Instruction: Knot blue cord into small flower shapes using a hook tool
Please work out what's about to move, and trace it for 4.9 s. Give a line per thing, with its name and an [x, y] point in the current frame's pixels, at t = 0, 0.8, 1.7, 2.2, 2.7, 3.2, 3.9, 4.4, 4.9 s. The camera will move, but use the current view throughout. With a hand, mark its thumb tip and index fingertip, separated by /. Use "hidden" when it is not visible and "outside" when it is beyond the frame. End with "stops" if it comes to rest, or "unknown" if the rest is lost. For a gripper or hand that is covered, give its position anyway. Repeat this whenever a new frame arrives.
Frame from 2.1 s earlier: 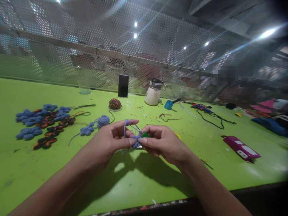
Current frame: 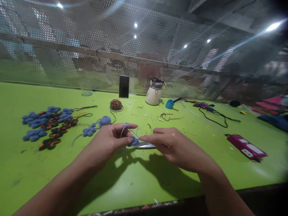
blue crocheted flower with working yarn: [135, 142] [134, 133] [131, 139] [133, 138] [132, 137] [131, 135] [131, 136] [132, 136] [134, 138]
green-handled crochet hook: [140, 140] [139, 133] [149, 139] [141, 133] [140, 132] [145, 135] [147, 134] [144, 133] [144, 132]
left hand: [138, 138]/[138, 128] [135, 131]/[132, 114] [133, 133]/[135, 123] [134, 135]/[126, 135] [134, 133]/[130, 115] [134, 133]/[126, 110] [134, 134]/[126, 111] [135, 135]/[125, 109] [137, 137]/[116, 104]
right hand: [155, 144]/[138, 141] [137, 133]/[135, 131] [147, 142]/[140, 141] [145, 137]/[140, 136] [143, 135]/[138, 134] [146, 138]/[141, 138] [149, 136]/[142, 136] [144, 136]/[137, 132] [143, 132]/[136, 125]

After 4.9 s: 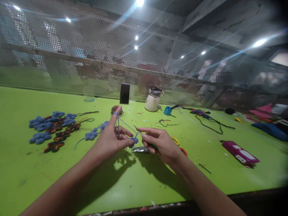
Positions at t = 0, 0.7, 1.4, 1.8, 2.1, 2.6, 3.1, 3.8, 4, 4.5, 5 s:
blue crocheted flower with working yarn: [134, 142] [135, 138] [131, 140] [132, 144] [132, 144] [132, 144] [131, 141] [133, 134] [132, 135] [125, 135] [131, 139]
green-handled crochet hook: [143, 136] [143, 134] [141, 135] [143, 138] [142, 141] [138, 143] [136, 139] [138, 138] [140, 135] [132, 135] [140, 134]
left hand: [137, 140]/[118, 110] [138, 137]/[121, 110] [133, 137]/[125, 117] [134, 140]/[127, 117] [134, 139]/[128, 118] [135, 140]/[130, 118] [134, 138]/[132, 117] [134, 131]/[119, 111] [134, 132]/[119, 112] [129, 132]/[124, 114] [134, 137]/[136, 130]
right hand: [142, 136]/[136, 130] [141, 133]/[136, 126] [142, 138]/[136, 133] [147, 142]/[138, 138] [150, 145]/[138, 141] [150, 146]/[136, 143] [152, 148]/[136, 140] [137, 137]/[132, 131] [142, 139]/[133, 132] [146, 142]/[132, 135] [142, 140]/[135, 133]

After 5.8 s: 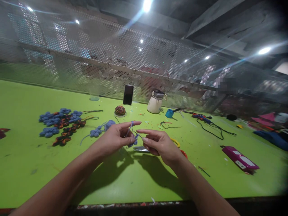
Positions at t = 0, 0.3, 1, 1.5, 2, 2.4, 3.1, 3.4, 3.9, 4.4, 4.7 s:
green-handled crochet hook: [141, 137] [142, 139] [143, 132] [144, 134] [153, 136] [150, 136] [144, 136] [145, 137] [142, 131] [143, 136] [141, 140]
left hand: [138, 139]/[140, 123] [136, 138]/[146, 133] [139, 134]/[138, 126] [138, 134]/[137, 123] [137, 135]/[137, 123] [134, 134]/[134, 125] [140, 139]/[136, 114] [136, 137]/[144, 118] [138, 134]/[136, 120] [139, 136]/[139, 125] [140, 138]/[140, 129]
right hand: [142, 139]/[136, 131] [140, 139]/[136, 133] [144, 134]/[141, 127] [145, 137]/[141, 134] [150, 138]/[145, 134] [151, 139]/[145, 135] [144, 139]/[137, 131] [142, 135]/[137, 129] [146, 136]/[140, 130] [151, 139]/[141, 136] [153, 144]/[140, 141]

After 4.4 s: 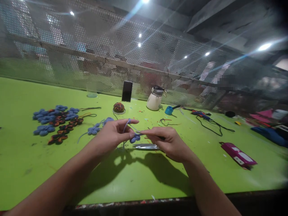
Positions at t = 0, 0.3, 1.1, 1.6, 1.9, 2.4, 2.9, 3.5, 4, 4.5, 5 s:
blue crocheted flower with working yarn: [135, 138] [135, 140] [135, 138] [135, 132] [131, 135] [127, 134] [132, 135] [134, 133] stops
green-handled crochet hook: [143, 134] [141, 138] [138, 135] [139, 130] [134, 131] [133, 133] [140, 131] [141, 134] [142, 135] [149, 131] [143, 129]
left hand: [138, 134]/[138, 123] [140, 135]/[140, 126] [137, 135]/[139, 125] [137, 130]/[132, 113] [133, 132]/[133, 118] [129, 132]/[129, 128] [132, 135]/[136, 120] [138, 134]/[137, 118] [134, 133]/[140, 118] [136, 129]/[135, 114] [135, 130]/[135, 116]
right hand: [151, 137]/[141, 134] [153, 142]/[140, 138] [149, 142]/[137, 136] [142, 135]/[136, 128] [147, 139]/[135, 130] [145, 139]/[133, 134] [143, 137]/[136, 130] [140, 137]/[135, 131] [137, 134]/[136, 132] [146, 133]/[141, 129] [150, 134]/[142, 130]

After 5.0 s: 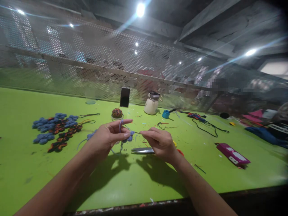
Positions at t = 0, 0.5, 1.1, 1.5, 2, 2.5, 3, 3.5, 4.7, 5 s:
blue crocheted flower with working yarn: [129, 137] [130, 140] [134, 138] [133, 138] [178, 136] [154, 124] [151, 126] [146, 131] [136, 137] [133, 140]
green-handled crochet hook: [140, 133] [138, 136] [142, 134] [139, 132] [183, 129] [160, 120] [156, 122] [150, 123] [141, 132] [141, 137]
left hand: [132, 134]/[132, 121] [133, 138]/[137, 128] [136, 135]/[132, 133] [135, 136]/[127, 120] [121, 122]/[119, 120] [98, 110]/[107, 99] [104, 112]/[104, 121] [119, 122]/[117, 127] [137, 139]/[134, 117] [135, 140]/[128, 117]
right hand: [146, 137]/[139, 134] [139, 138]/[137, 138] [140, 135]/[136, 128] [142, 137]/[136, 130] [185, 131]/[183, 123] [160, 124]/[157, 117] [157, 125]/[154, 119] [153, 129]/[149, 123] [141, 135]/[137, 129] [140, 137]/[134, 131]

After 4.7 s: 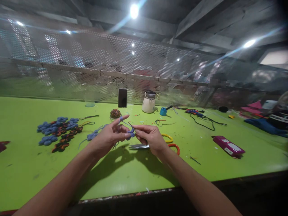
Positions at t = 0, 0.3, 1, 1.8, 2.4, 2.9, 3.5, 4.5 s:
blue crocheted flower with working yarn: [131, 134] [129, 137] [126, 135] [126, 136] [125, 135] [125, 138] [126, 139] [127, 133]
green-handled crochet hook: [135, 129] [135, 133] [135, 132] [133, 130] [133, 133] [130, 136] [129, 138] [133, 131]
left hand: [131, 135]/[129, 116] [129, 136]/[124, 116] [127, 134]/[127, 121] [127, 136]/[128, 122] [126, 133]/[126, 120] [128, 134]/[127, 123] [128, 138]/[129, 127] [129, 130]/[124, 116]
right hand: [135, 131]/[131, 126] [133, 133]/[129, 128] [134, 133]/[130, 127] [134, 133]/[131, 128] [140, 136]/[131, 133] [142, 139]/[130, 136] [144, 144]/[128, 138] [137, 134]/[129, 130]

